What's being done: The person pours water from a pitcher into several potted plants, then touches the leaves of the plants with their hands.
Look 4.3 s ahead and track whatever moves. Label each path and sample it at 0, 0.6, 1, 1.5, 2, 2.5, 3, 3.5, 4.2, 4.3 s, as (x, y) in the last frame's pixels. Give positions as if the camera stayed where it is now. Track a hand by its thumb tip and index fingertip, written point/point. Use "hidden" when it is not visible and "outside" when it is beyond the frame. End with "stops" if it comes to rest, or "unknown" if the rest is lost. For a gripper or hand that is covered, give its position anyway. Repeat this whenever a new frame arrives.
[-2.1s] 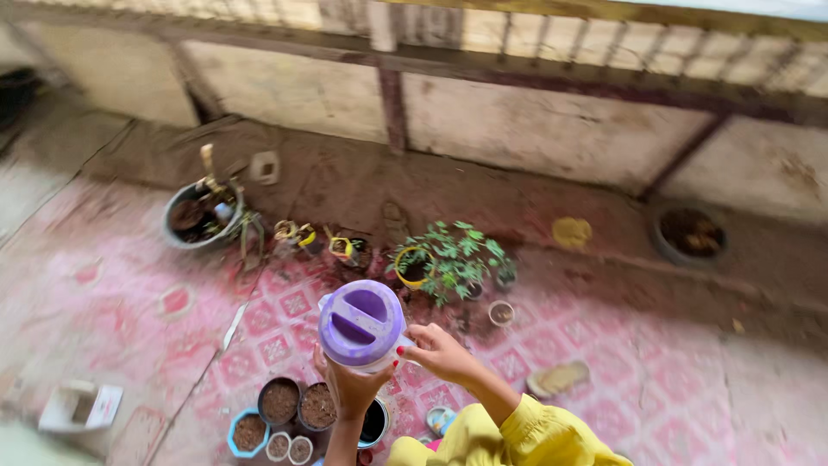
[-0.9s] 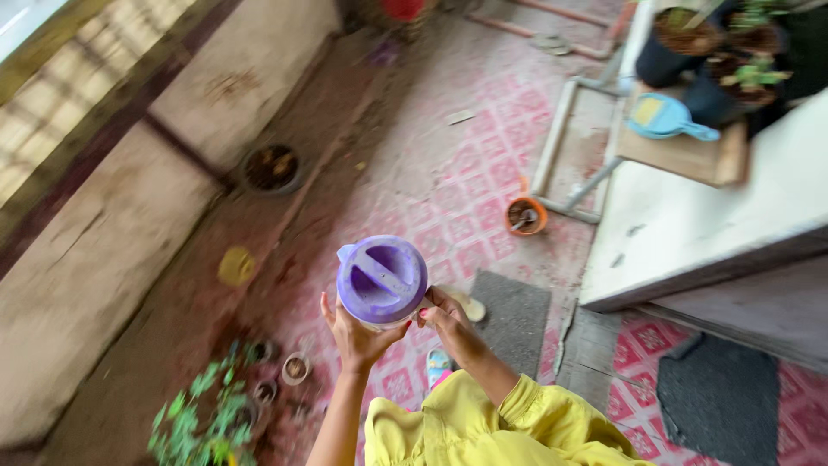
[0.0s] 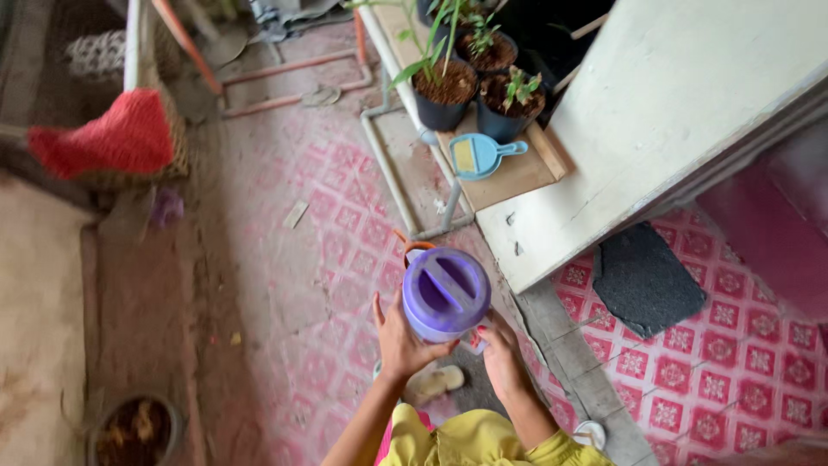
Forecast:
clear plastic pitcher with purple lid: (445, 296) (473, 159) (493, 95) (509, 69) (521, 78) (539, 112) (547, 97) (534, 101) (544, 92) (541, 82)
left hand: (456, 345)/(406, 284) (464, 205)/(432, 140) (471, 143)/(456, 83) (454, 116)/(451, 72) (395, 131)/(405, 113) (366, 127)/(367, 115) (364, 130)/(365, 119) (365, 129)/(366, 118) (368, 49)/(388, 63) (370, 19)/(394, 32)
right hand: (482, 329)/(473, 310) (510, 190)/(503, 179) (530, 112)/(525, 111) (539, 58)/(543, 67) (550, 57)/(551, 74) (571, 79)/(581, 108) (582, 61)/(584, 91) (564, 67)/(573, 98) (578, 55)/(581, 84) (573, 47)/(577, 73)

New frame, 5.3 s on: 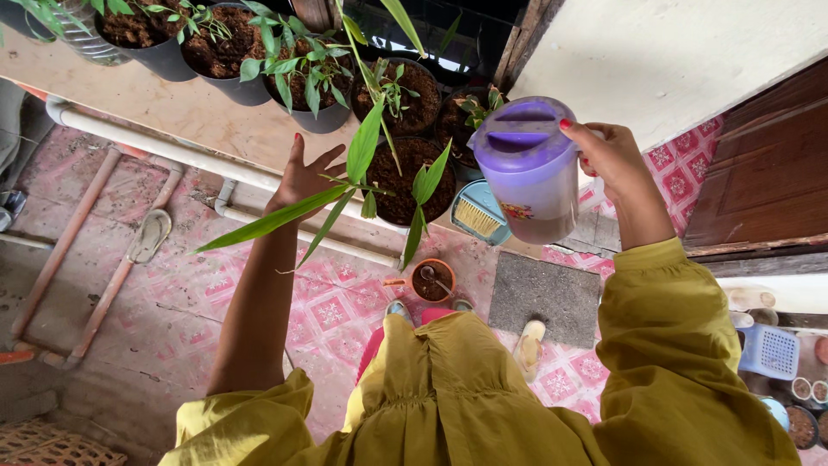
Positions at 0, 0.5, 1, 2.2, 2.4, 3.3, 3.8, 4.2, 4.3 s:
clear plastic pitcher with purple lid: (528, 168) (495, 172) (490, 171) (490, 178) (497, 181) (491, 127) (492, 111) stops
left hand: (295, 136)/(346, 149) (310, 137)/(352, 150) (320, 136)/(358, 150) (323, 140)/(360, 154) (324, 141)/(363, 155) (325, 155)/(366, 165) stops
right hand: (565, 127)/(567, 139) (508, 128)/(515, 131) (489, 126)/(505, 140) (494, 133)/(505, 145) (503, 135)/(512, 136) (510, 45)/(527, 77) (503, 21)/(524, 54) stops

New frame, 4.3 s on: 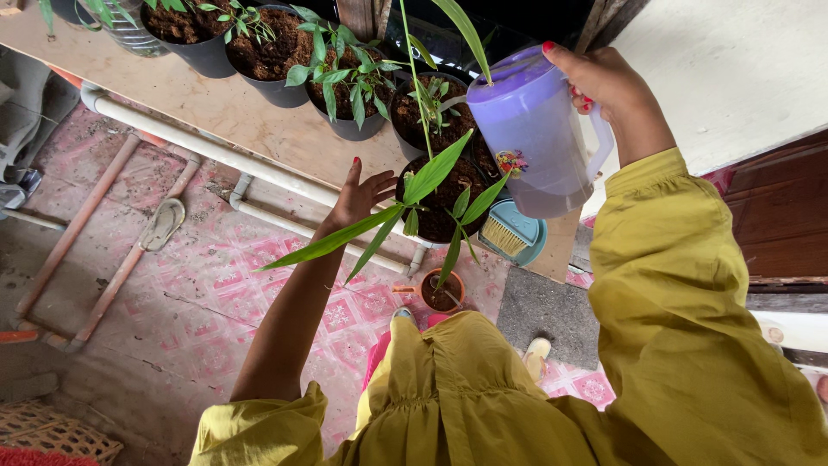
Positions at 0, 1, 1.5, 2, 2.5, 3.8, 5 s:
clear plastic pitcher with purple lid: (529, 132) (557, 139) (611, 187) (542, 266) (424, 285) (387, 260) (474, 247)
left hand: (356, 161)/(393, 173) (355, 168)/(394, 177) (313, 196)/(355, 193) (254, 232)/(299, 223) (169, 227)/(222, 221) (229, 159)/(276, 170) (293, 172)/(319, 190)
right hand: (548, 49)/(566, 79) (618, 71)/(614, 102) (706, 148)/(692, 173) (617, 248)/(611, 254) (492, 282)/(478, 284) (433, 275)/(429, 279) (535, 250)/(529, 256)

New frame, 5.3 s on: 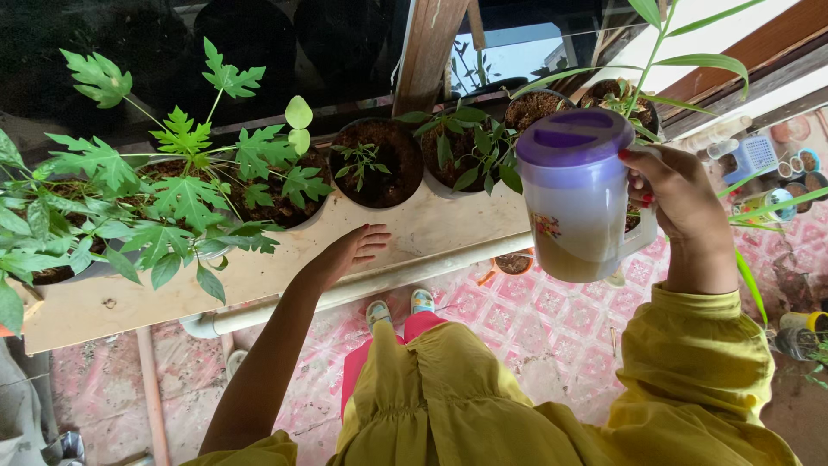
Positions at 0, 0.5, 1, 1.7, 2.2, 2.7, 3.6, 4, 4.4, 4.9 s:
clear plastic pitcher with purple lid: (574, 192) (577, 187) (571, 182) (554, 172) (541, 169) (551, 161) (520, 182) (404, 206) (371, 195) (380, 189)
left hand: (363, 225)/(386, 229) (365, 226)/(387, 229) (367, 229)/(390, 234) (366, 232)/(390, 238) (358, 235)/(385, 242) (357, 238)/(383, 245) (335, 253)/(365, 257) (255, 272)/(289, 259) (199, 296)/(237, 276) (203, 301)/(243, 286)
right hand: (629, 155)/(629, 168) (630, 144)/(628, 157) (622, 139)/(620, 152) (603, 129)/(600, 135) (584, 120)/(584, 129) (596, 111)/(593, 121) (591, 171)/(586, 175) (452, 169)/(448, 170) (387, 138)/(398, 148) (385, 128)/(397, 140)

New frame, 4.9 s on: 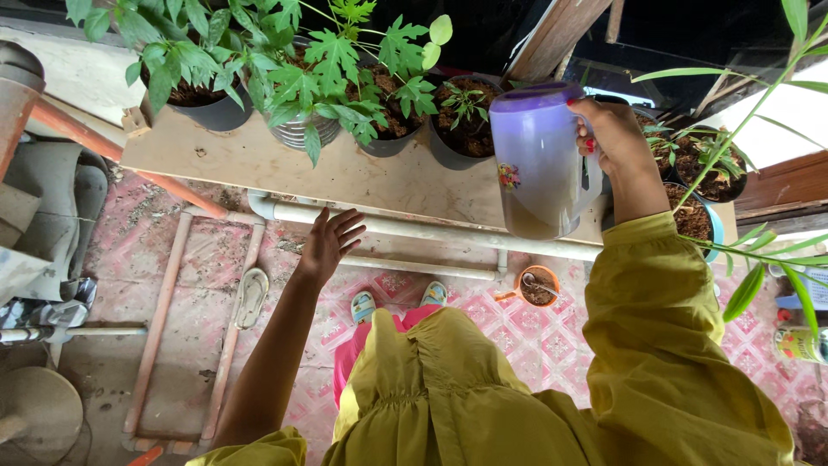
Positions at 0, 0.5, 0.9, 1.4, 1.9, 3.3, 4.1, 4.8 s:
clear plastic pitcher with purple lid: (537, 159) (544, 154) (552, 145) (549, 135) (551, 140) (522, 169) (556, 184) (567, 186)
left hand: (326, 209)/(356, 210) (339, 189)/(361, 191) (408, 127)/(403, 114) (448, 96)/(428, 73) (445, 108)/(446, 103) (398, 80)/(396, 57) (473, 84)/(471, 55) (486, 92)/(480, 65)
right hand: (572, 101)/(578, 116) (574, 95)/(579, 111) (579, 88)/(579, 105) (572, 78)/(575, 98) (568, 79)/(575, 96) (561, 130)/(563, 143) (599, 145)/(601, 166) (609, 142)/(614, 167)

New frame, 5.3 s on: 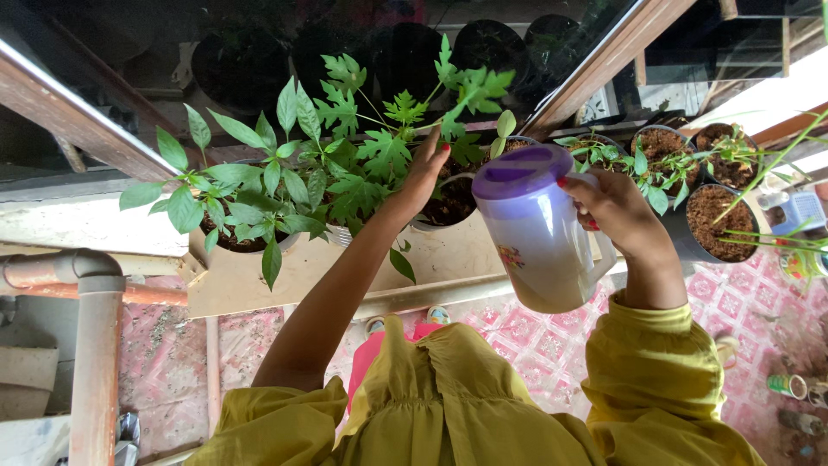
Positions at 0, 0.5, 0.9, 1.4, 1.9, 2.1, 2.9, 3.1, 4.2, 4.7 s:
clear plastic pitcher with purple lid: (533, 227) (534, 230) (496, 238) (416, 203) (407, 198) (416, 199) (440, 196) (437, 193) (446, 196) (430, 191)
left hand: (448, 148)/(437, 123) (436, 194)/(428, 169) (309, 274)/(328, 259) (270, 230)/(258, 190) (279, 223)/(263, 171) (283, 220)/(266, 162) (265, 194)/(270, 181) (266, 198)/(271, 186) (274, 204)/(277, 190) (274, 211)/(275, 199)
right hand: (567, 183)/(573, 199) (588, 202)/(580, 206) (552, 218)/(545, 219) (472, 166)/(472, 174) (435, 141)/(444, 155) (438, 138)/(454, 157) (456, 136)/(472, 156) (453, 132)/(467, 151) (460, 139)/(477, 157) (445, 133)/(461, 151)

